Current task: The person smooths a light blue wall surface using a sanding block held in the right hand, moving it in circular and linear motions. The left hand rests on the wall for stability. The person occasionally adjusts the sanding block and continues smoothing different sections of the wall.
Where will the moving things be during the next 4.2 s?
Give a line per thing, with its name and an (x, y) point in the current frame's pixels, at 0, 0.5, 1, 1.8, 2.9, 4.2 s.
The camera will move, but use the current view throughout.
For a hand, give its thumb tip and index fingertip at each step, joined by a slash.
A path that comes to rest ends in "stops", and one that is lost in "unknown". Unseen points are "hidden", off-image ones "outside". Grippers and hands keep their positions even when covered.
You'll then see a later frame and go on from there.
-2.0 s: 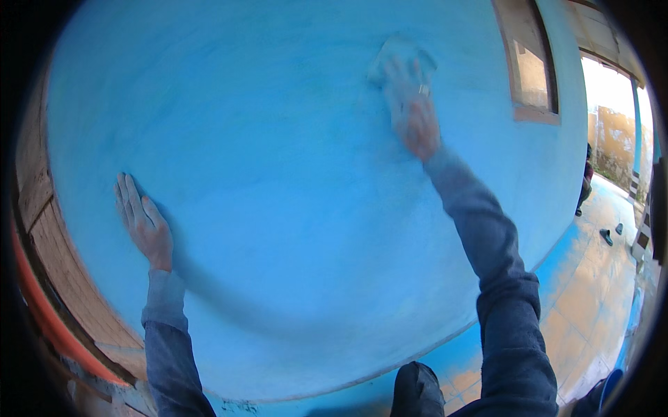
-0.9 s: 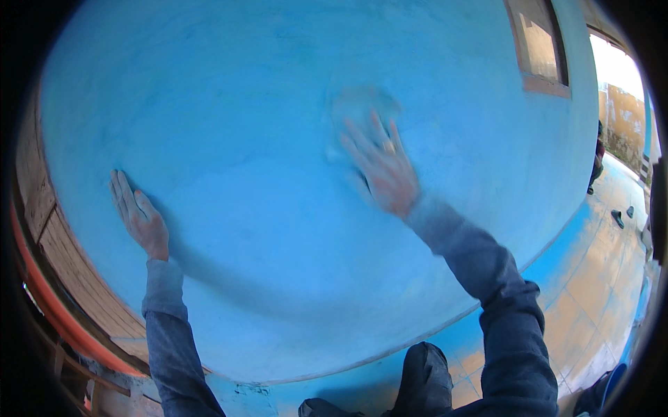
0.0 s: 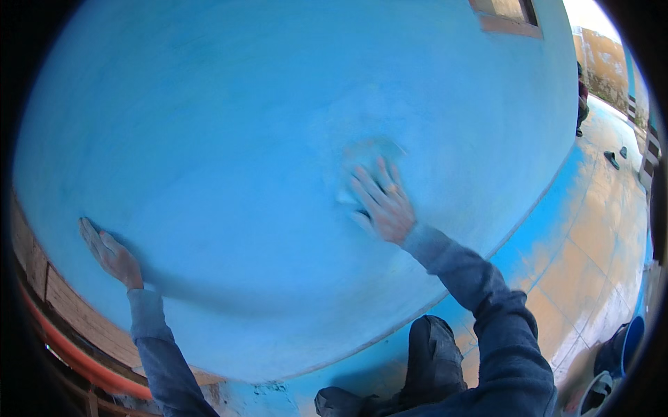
dusty blue-gray sandpaper sheet: (371, 169) (427, 176) (474, 155) (478, 138) (481, 136) (454, 172)
right hand: (360, 200)/(358, 166) (401, 195)/(416, 163) (444, 167)/(464, 146) (445, 156)/(467, 134) (457, 155)/(469, 134) (439, 185)/(447, 163)

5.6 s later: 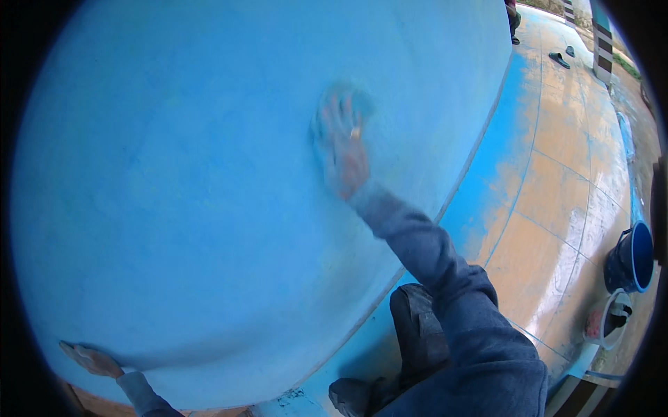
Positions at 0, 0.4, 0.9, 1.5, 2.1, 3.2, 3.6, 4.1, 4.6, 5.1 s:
dusty blue-gray sandpaper sheet: (342, 109) (338, 145) (370, 118) (353, 147) (386, 118) (380, 112) (374, 100) (348, 148) (374, 123) (369, 80)
right hand: (327, 143)/(330, 108) (332, 167)/(323, 138) (350, 145)/(349, 113) (348, 170)/(342, 141) (370, 146)/(371, 117) (354, 140)/(363, 106) (353, 129)/(355, 97) (345, 166)/(336, 139) (359, 143)/(356, 113) (352, 110)/(350, 79)

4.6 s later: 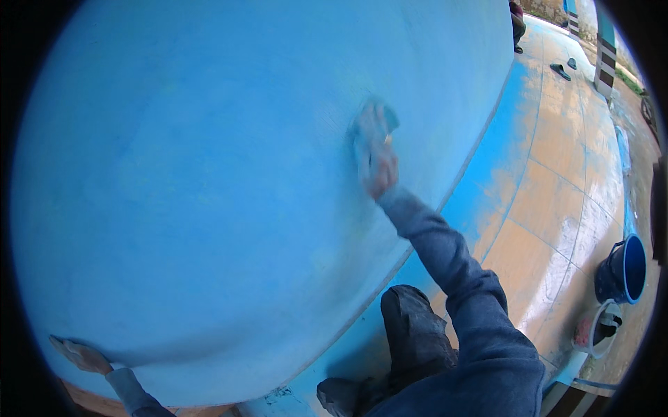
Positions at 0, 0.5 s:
dusty blue-gray sandpaper sheet: (375, 122) (373, 78)
right hand: (358, 141)/(357, 110) (354, 108)/(354, 75)

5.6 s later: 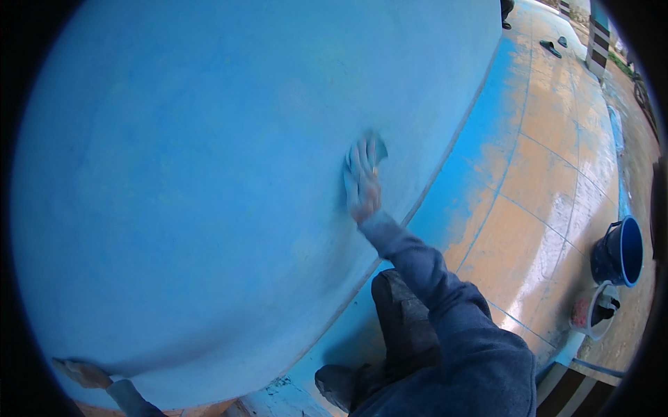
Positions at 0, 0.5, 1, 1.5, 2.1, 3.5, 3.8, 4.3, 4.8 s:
dusty blue-gray sandpaper sheet: (366, 152) (348, 144) (359, 41) outside outside (115, 68) (75, 60) (60, 137) (61, 146)
right hand: (361, 171)/(365, 142) (329, 156)/(329, 126) (334, 71)/(332, 37) outside (220, 4)/outside (127, 100)/(93, 86) (113, 99)/(97, 88) (82, 172)/(49, 165) (77, 193)/(53, 177)

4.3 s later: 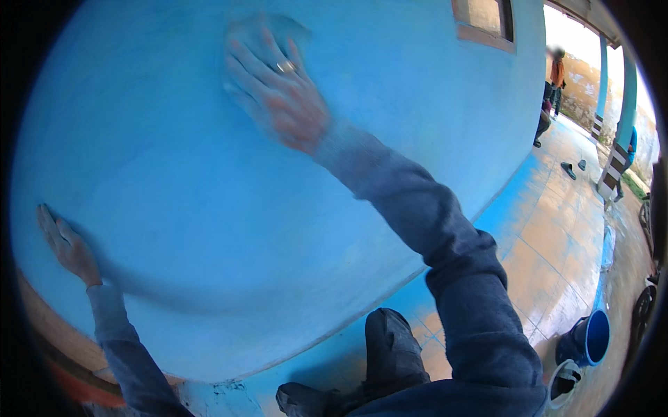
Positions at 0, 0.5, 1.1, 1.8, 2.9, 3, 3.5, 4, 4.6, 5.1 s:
dusty blue-gray sandpaper sheet: (265, 50) (276, 58) outside (213, 102) (159, 91) (155, 93) (160, 80) (145, 56) (144, 114) (109, 97)
left hand: (58, 221)/(44, 202) (57, 221)/(42, 202) (64, 217)/(49, 198) (60, 216)/(44, 199) (152, 164)/(111, 123) (174, 154)/(142, 103) (205, 102)/(178, 63) (188, 51)/(157, 25) (179, 128)/(161, 98) (137, 100)/(116, 74)
right hand: (256, 90)/(237, 56) (255, 100)/(241, 68) (249, 48)/(237, 11) (215, 137)/(185, 115) (168, 122)/(140, 81) (169, 116)/(144, 65) (203, 120)/(191, 63) (273, 165)/(266, 127) stops

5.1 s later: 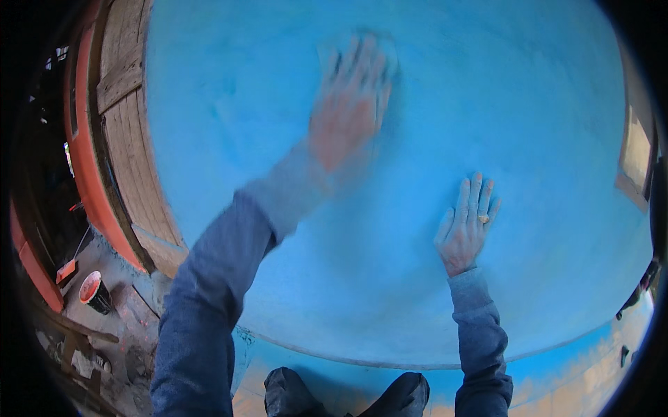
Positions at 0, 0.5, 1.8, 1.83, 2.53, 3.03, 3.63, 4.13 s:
dusty blue-gray sandpaper sheet: (359, 63) (317, 27) (251, 43) (251, 35) (242, 131) (223, 124) (176, 82) (161, 96)
left hand: (382, 85)/(375, 49) (349, 44)/(337, 12) (276, 55)/(268, 30) (275, 55)/(267, 29) (260, 143)/(254, 116) (239, 134)/(230, 111) (197, 95)/(189, 76) (176, 105)/(167, 90)

